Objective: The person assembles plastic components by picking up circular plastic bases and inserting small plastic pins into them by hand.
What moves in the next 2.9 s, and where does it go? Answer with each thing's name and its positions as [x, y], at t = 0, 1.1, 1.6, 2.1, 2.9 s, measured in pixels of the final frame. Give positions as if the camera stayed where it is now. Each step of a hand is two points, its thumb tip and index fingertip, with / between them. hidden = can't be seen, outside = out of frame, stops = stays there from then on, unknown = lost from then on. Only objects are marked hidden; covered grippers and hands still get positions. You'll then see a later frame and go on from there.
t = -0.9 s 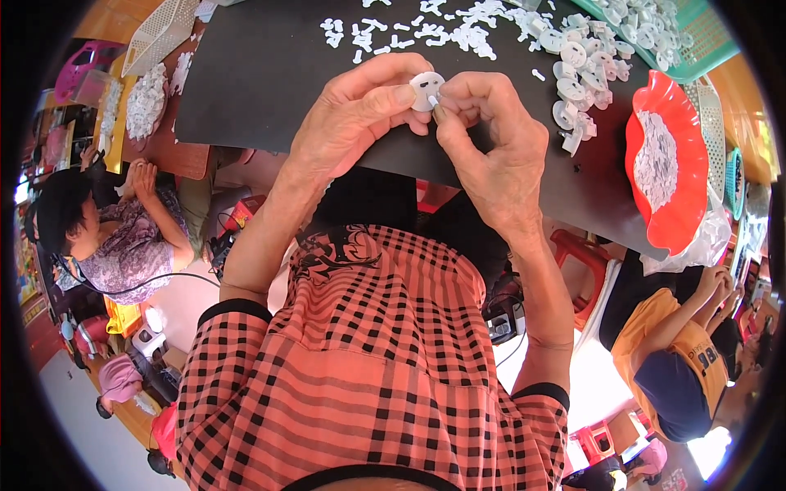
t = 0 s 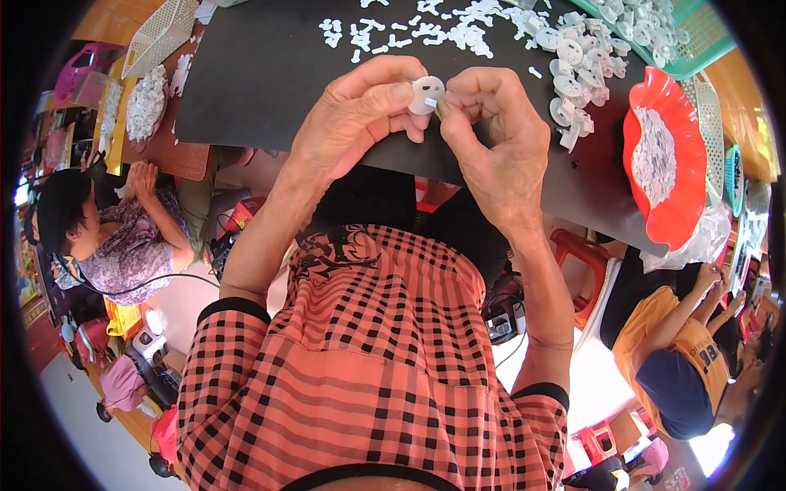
left hand: [406, 89]/[428, 79] [392, 78]/[423, 68] [403, 88]/[424, 71] [397, 80]/[423, 67] [405, 87]/[422, 68]

